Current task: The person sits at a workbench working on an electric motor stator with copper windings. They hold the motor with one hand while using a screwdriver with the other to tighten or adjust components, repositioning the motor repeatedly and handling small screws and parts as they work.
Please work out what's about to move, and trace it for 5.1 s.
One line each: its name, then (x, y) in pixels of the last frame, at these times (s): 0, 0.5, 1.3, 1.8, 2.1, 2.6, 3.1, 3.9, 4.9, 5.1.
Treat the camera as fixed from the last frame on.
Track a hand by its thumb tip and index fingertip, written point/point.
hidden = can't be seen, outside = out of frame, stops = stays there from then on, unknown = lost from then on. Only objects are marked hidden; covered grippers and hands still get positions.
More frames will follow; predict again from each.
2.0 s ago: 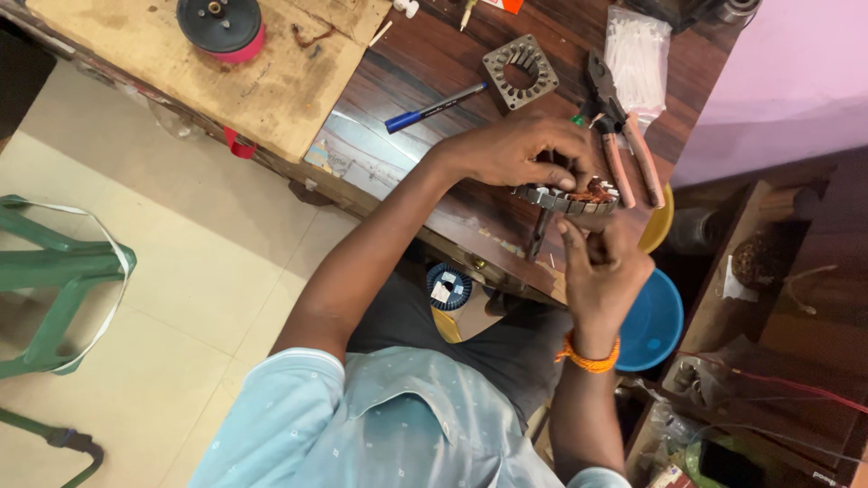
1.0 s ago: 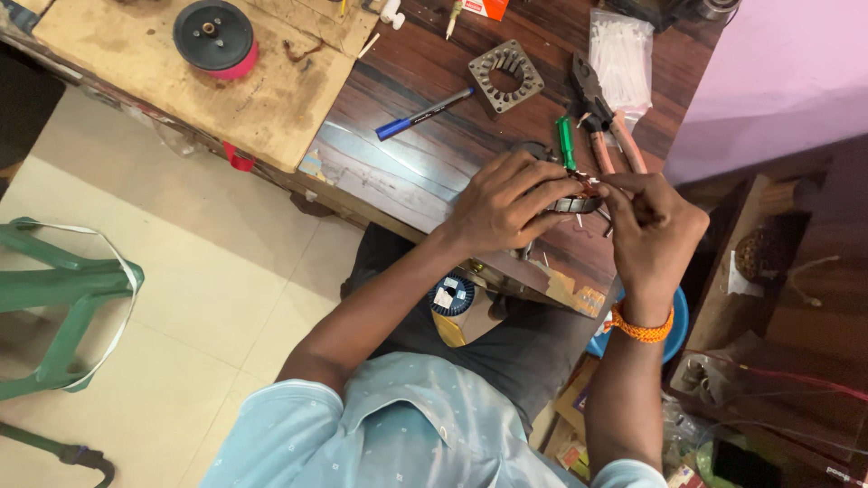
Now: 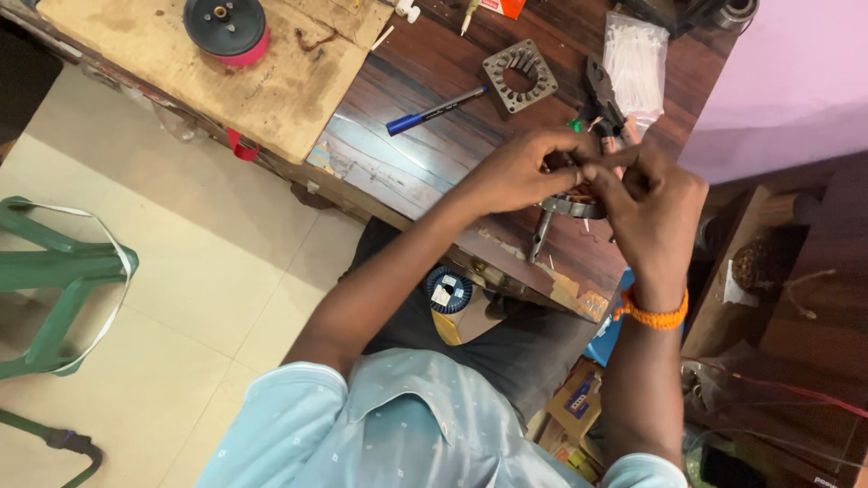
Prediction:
left hand: (589, 177)/(596, 161) (567, 192)/(578, 184) (578, 224)/(597, 189) (580, 224)/(592, 187) (588, 184)/(589, 149) (570, 194)/(572, 186) (576, 232)/(594, 185) (578, 225)/(590, 184) (575, 189)/(583, 179) (570, 189)/(580, 181)
right hand: (592, 168)/(604, 164) (561, 223)/(573, 231) (610, 236)/(617, 238) (605, 181)/(613, 174) (599, 162)/(611, 157) (559, 223)/(572, 226) (581, 239)/(590, 245) (614, 181)/(619, 173) (586, 211)/(601, 210) (562, 224)/(573, 227)

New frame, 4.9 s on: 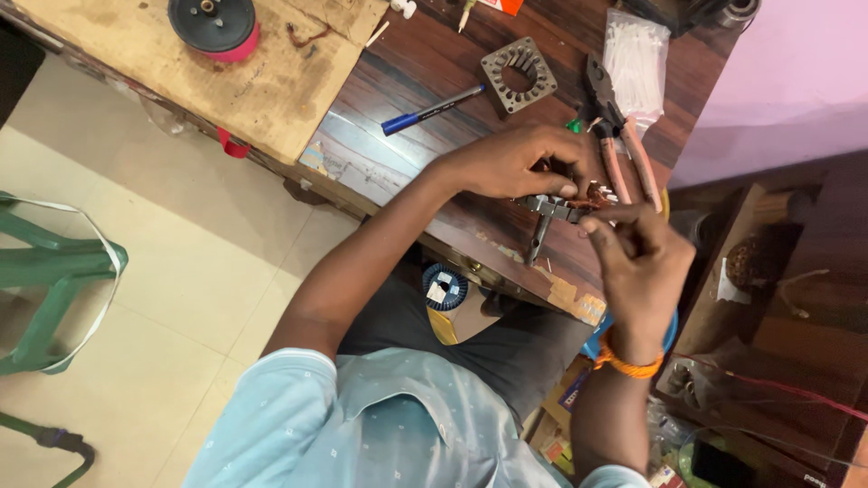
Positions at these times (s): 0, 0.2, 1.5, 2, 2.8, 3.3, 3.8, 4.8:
motor stator with copper windings: (563, 205) (571, 205) (582, 212) (559, 208) (584, 208) stops
left hand: (575, 198)/(582, 188) (569, 198)/(579, 190) (579, 229)/(585, 190) (576, 200)/(585, 187) (577, 232)/(590, 189) (572, 230)/(589, 188) (594, 195)/(605, 166) (578, 235)/(592, 193)
right hand: (585, 220)/(600, 219) (561, 231)/(571, 234) (604, 175)/(608, 165) (588, 207)/(603, 205) (601, 245)/(608, 245) (608, 190)/(616, 188) (602, 171)/(614, 171) (595, 252)/(600, 254)

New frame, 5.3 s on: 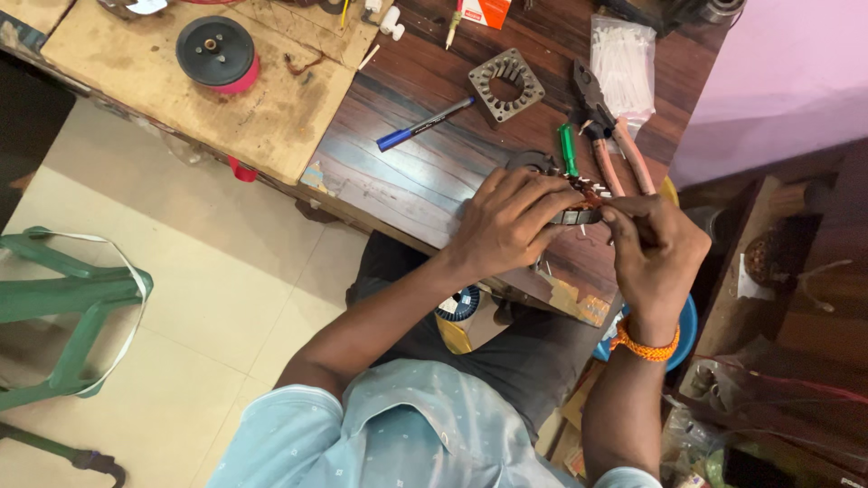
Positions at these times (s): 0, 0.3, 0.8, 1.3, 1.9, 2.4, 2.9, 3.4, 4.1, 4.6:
motor stator with copper windings: (579, 210) (574, 210) (552, 209) (569, 207) (581, 211) (573, 213) (570, 211) (564, 207) (583, 213) (569, 216)
left hand: (558, 231)/(576, 195) (575, 231)/(572, 178) (563, 200)/(572, 189) (565, 238)/(580, 191) (555, 231)/(574, 194) (579, 235)/(574, 191) (589, 192)/(595, 177) (573, 196)/(578, 182) (570, 234)/(583, 198) (549, 232)/(570, 195)
right hand: (611, 205)/(617, 206) (589, 175)/(593, 166) (580, 203)/(593, 208) (568, 248)/(578, 252) (617, 217)/(624, 220) (602, 176)/(606, 172) (593, 173)/(609, 176) (570, 229)/(583, 239) (610, 226)/(616, 223) (592, 198)/(596, 191)

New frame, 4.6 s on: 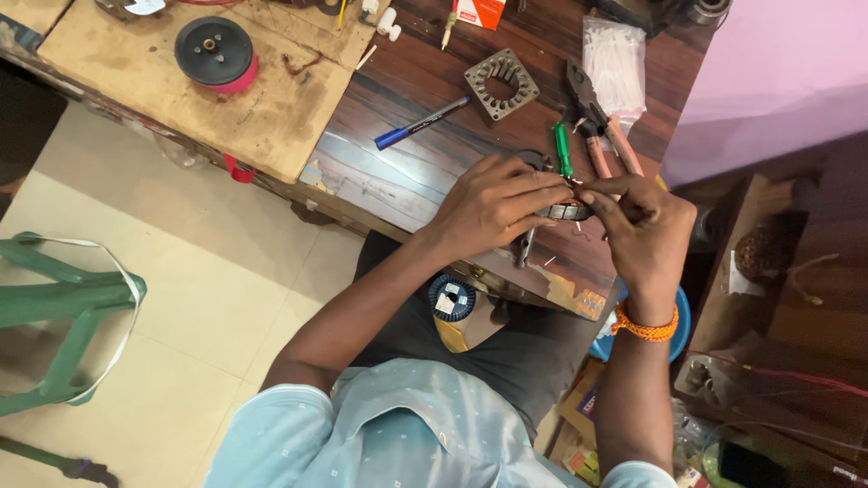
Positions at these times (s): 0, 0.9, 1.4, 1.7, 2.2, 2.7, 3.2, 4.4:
motor stator with copper windings: (567, 209) (548, 201) (566, 206) (568, 206) (564, 208) (566, 209) (539, 199) (568, 201)
left hand: (548, 225)/(568, 188) (548, 194)/(561, 190) (569, 234)/(569, 189) (554, 225)/(566, 188) (551, 223)/(561, 193) (574, 198)/(583, 155) (546, 206)/(558, 188) (566, 227)/(556, 195)
right hand: (589, 191)/(593, 184) (559, 225)/(569, 215) (574, 243)/(584, 243) (595, 221)/(603, 224) (596, 192)/(601, 189) (581, 173)/(587, 169) (560, 210)/(572, 209) (588, 218)/(598, 220)

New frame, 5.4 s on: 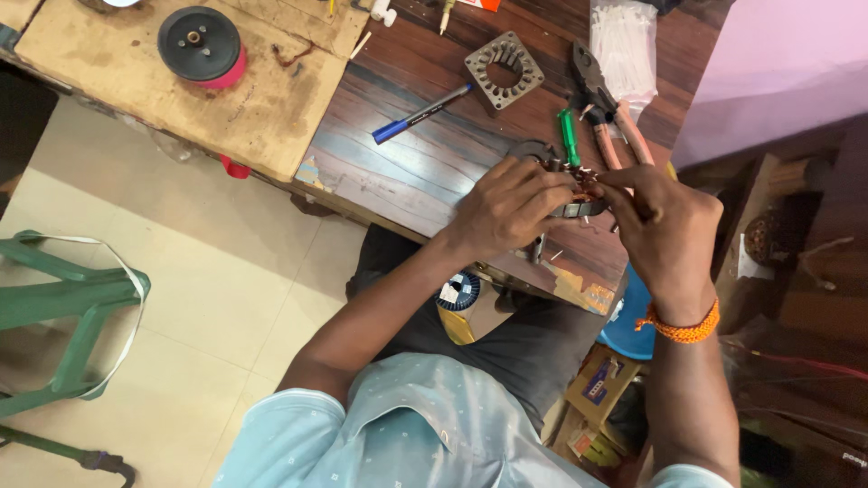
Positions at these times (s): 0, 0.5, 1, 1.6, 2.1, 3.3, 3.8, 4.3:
left hand: (565, 222)/(565, 194) (574, 222)/(569, 186) (587, 189)/(598, 155) (567, 196)/(582, 182) (558, 222)/(584, 186) unknown
right hand: (601, 184)/(608, 173) (604, 171)/(609, 160) (587, 161)/(602, 151) (555, 230)/(568, 237) (665, 213)/(654, 227) (577, 189)/(580, 169) unknown

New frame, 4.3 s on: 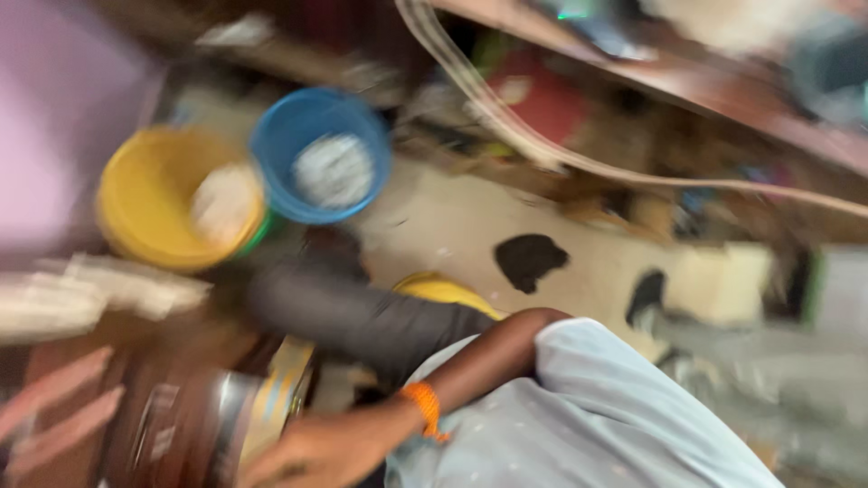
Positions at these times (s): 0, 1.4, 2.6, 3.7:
left hand: (151, 412)/(93, 435) outside outside outside
right hand: outside/(249, 483) (233, 478)/outside outside (233, 477)/outside

